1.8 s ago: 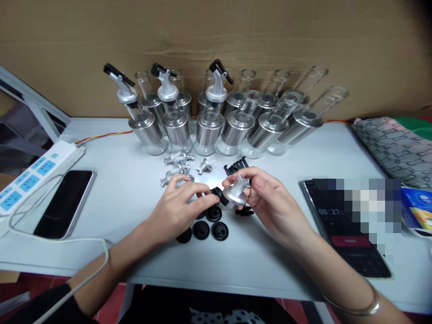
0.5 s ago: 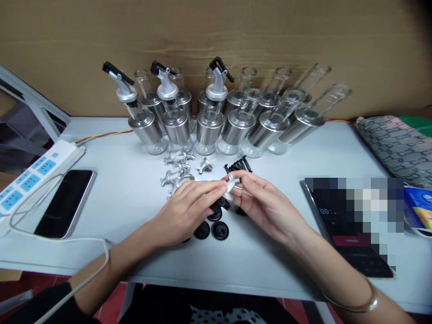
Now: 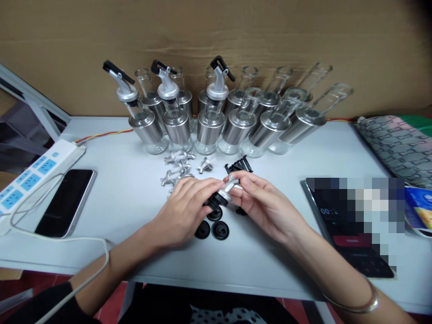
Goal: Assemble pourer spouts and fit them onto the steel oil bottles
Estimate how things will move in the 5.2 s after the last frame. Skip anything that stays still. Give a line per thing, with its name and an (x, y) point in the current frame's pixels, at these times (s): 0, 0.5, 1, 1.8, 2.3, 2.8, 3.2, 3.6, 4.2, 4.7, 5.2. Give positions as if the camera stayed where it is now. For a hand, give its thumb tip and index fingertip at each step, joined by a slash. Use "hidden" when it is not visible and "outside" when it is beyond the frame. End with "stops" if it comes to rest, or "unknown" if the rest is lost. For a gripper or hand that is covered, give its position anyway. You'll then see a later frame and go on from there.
silver pourer spout: (227, 189) (226, 189) (224, 190) (219, 187) (212, 192) (213, 193) (213, 196) (213, 196) (213, 193) (213, 190) (208, 188)
black ribbed stopper: (217, 200) (215, 197) (214, 200) (216, 198) (212, 202) (214, 203) (214, 207) (214, 208) (215, 204) (214, 200) (212, 198)
left hand: (210, 207)/(225, 185) (204, 199)/(221, 182) (206, 202)/(221, 189) (213, 208)/(210, 190) (212, 206)/(208, 199) (211, 208)/(206, 204) (210, 211)/(205, 213) (209, 211)/(207, 212) (209, 208)/(206, 205) (214, 205)/(218, 187) (204, 203)/(216, 196)
right hand: (237, 177)/(230, 180) (235, 177)/(228, 180) (234, 179)/(223, 182) (222, 200)/(222, 185) (216, 212)/(209, 192) (218, 211)/(210, 193) (219, 217)/(210, 201) (219, 218)/(210, 204) (214, 212)/(210, 196) (218, 203)/(215, 191) (244, 178)/(237, 175)

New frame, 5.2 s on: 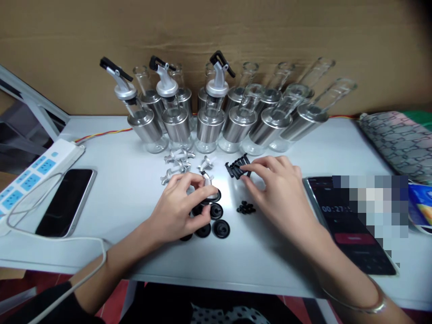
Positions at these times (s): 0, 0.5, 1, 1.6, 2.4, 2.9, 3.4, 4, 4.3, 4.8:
silver pourer spout: (209, 186) (215, 193) (217, 198) (219, 194) (218, 191) (216, 191) (218, 192) (216, 198) (212, 201) (211, 210)
black ribbed stopper: (213, 197) (213, 204) (213, 211) (216, 211) (215, 208) (214, 208) (213, 208) (208, 211) (202, 213) (201, 221)
black spout lever: (244, 176) (247, 178) (246, 177) (223, 178) (222, 175) (220, 175) (222, 177) (221, 184) (218, 189) (223, 198)
left hand: (205, 201)/(217, 194) (199, 213)/(219, 206) (211, 212)/(221, 201) (216, 207)/(220, 199) (214, 204)/(218, 195) (212, 206)/(221, 200) (214, 209)/(223, 200) (211, 212)/(223, 203) (208, 209)/(215, 207) (209, 218)/(214, 214)
right hand: (244, 176)/(238, 173) (252, 169)/(246, 167) (250, 169)/(246, 173) (234, 185)/(237, 189) (230, 187)/(230, 190) (231, 187)/(231, 191) (231, 188)/(232, 192) (221, 192)/(226, 190) (219, 196)/(226, 195) (224, 204)/(215, 206)

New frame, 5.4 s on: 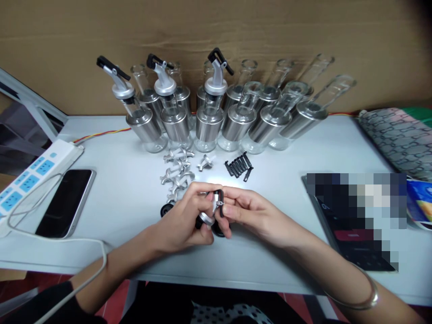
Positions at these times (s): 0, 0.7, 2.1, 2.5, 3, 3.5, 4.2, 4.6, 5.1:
silver pourer spout: (210, 212) (209, 206) (260, 187) (300, 192) (357, 174) hidden (309, 151) (277, 155) (258, 165)
black ribbed stopper: (200, 222) (198, 217) (253, 208) hidden hidden hidden hidden (261, 161) (251, 177)
black spout lever: (220, 198) (221, 196) (267, 172) (258, 136) (251, 104) hidden (259, 174) (300, 146) (272, 150)
steel and glass oil bottle: (238, 124) (238, 124) (238, 124) (238, 124) (235, 121) (288, 158) (232, 232) (233, 238) (239, 240)
left hand: (208, 218)/(213, 219) (211, 218)/(211, 194) (206, 199)/(216, 186) (188, 173)/(195, 159) (245, 304)/(249, 302) (239, 292)/(254, 230) (249, 316)/(259, 276) (246, 313)/(253, 280) (243, 315)/(251, 279)
right hand: (220, 207)/(210, 214) (217, 206)/(210, 208) (264, 164)/(263, 185) (296, 162)/(299, 193) (251, 103)/(243, 97) unknown

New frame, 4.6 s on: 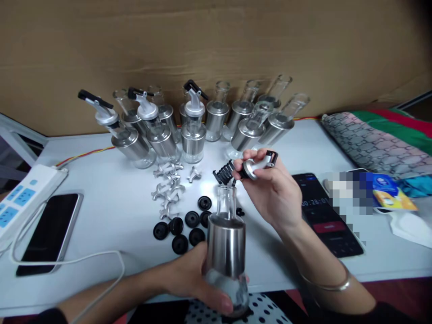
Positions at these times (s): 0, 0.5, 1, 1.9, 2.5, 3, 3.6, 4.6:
silver pourer spout: (254, 167) (239, 178) (239, 182) (230, 187) (280, 121) (231, 109) stops
black ribbed stopper: (242, 172) (235, 189) (236, 191) (226, 200) (265, 139) (245, 128) (230, 120) (230, 120)
black spout lever: (271, 158) (249, 164) (246, 167) (236, 177) (304, 111) (266, 100) (241, 92) (241, 92)
steel and glass oil bottle: (226, 246) (230, 249) (227, 252) (224, 253) (233, 172) (219, 141) (222, 140) (222, 140)
silver pourer spout: (194, 175) (194, 175) (194, 175) (194, 175) (194, 175) (194, 175) (194, 175) (219, 198)
left hand: (240, 320)/(246, 285) (238, 322)/(245, 285) (239, 321)/(241, 287) (240, 317)/(243, 286) (241, 314)/(248, 271) (242, 286)/(242, 269) (239, 277)/(240, 261) (220, 215)/(232, 219)
right hand: (252, 168)/(261, 159) (246, 162)/(241, 157) (241, 172)/(234, 162) (227, 194)/(224, 178) (247, 133)/(266, 102) (216, 117)/(218, 89) (203, 166)/(187, 163) (221, 199)/(230, 194)

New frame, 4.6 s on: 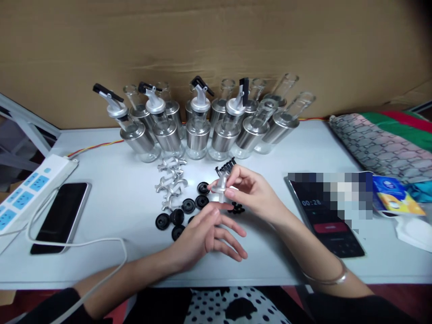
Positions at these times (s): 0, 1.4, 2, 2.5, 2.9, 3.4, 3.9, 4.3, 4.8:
silver pourer spout: (220, 191) (221, 203) (218, 200) (219, 200) (220, 202) (221, 207) (230, 195) (232, 193) (231, 192)
small black spout cap: hidden (234, 208) (225, 185) (228, 189) (229, 190) (231, 193) (238, 181) stops
left hand: (221, 207)/(232, 212) (220, 213)/(222, 231) (219, 212)/(222, 228) (217, 212)/(220, 231) (217, 213)/(220, 232) (219, 217)/(220, 235) (226, 236)/(234, 245) (203, 208)/(209, 204) (206, 206)/(206, 201)
right hand: (222, 192)/(231, 188) (229, 210)/(228, 212) (228, 185)/(223, 185) (226, 179)/(226, 189) (227, 177)/(218, 189) (229, 180)/(216, 199) (234, 171)/(226, 188) (236, 168)/(226, 186) (237, 168)/(227, 186)

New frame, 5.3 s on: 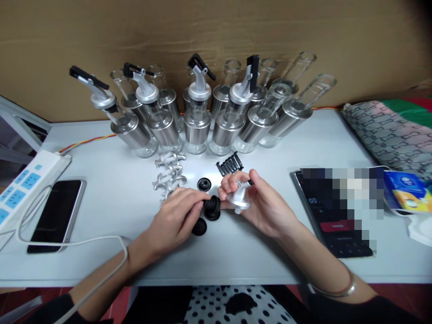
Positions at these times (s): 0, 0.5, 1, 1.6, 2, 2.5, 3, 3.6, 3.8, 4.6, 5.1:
silver pourer spout: (239, 196) (239, 195) (224, 189) (221, 191) (223, 192) (222, 193) (220, 195) (218, 188) (214, 195) (208, 197) (208, 196)
small black spout cap: (250, 182) (250, 183) (243, 178) (236, 183) (234, 186) (232, 185) (232, 187) hidden hidden hidden hidden
black ribbed stopper: (212, 205) (220, 209) (216, 203) (213, 203) (214, 205) (214, 207) (210, 206) (210, 204) (209, 204) (209, 205) (208, 207)
left hand: (203, 206)/(213, 202) (209, 216)/(218, 212) (210, 212)/(211, 208) (208, 212)/(214, 189) (209, 213)/(220, 189) (209, 212)/(219, 193) (204, 210)/(215, 193) (200, 214)/(220, 192) (205, 210)/(218, 184) (203, 211)/(202, 204) (205, 215)/(204, 207)
right hand: (249, 167)/(235, 191) (252, 169)/(235, 191) (246, 165)/(229, 177) (235, 173)/(221, 183) (233, 176)/(219, 185) (232, 176)/(218, 185) (229, 179)/(217, 188) (221, 184)/(214, 185) (213, 201)/(209, 191) (215, 209)/(214, 197) (215, 212)/(203, 196)

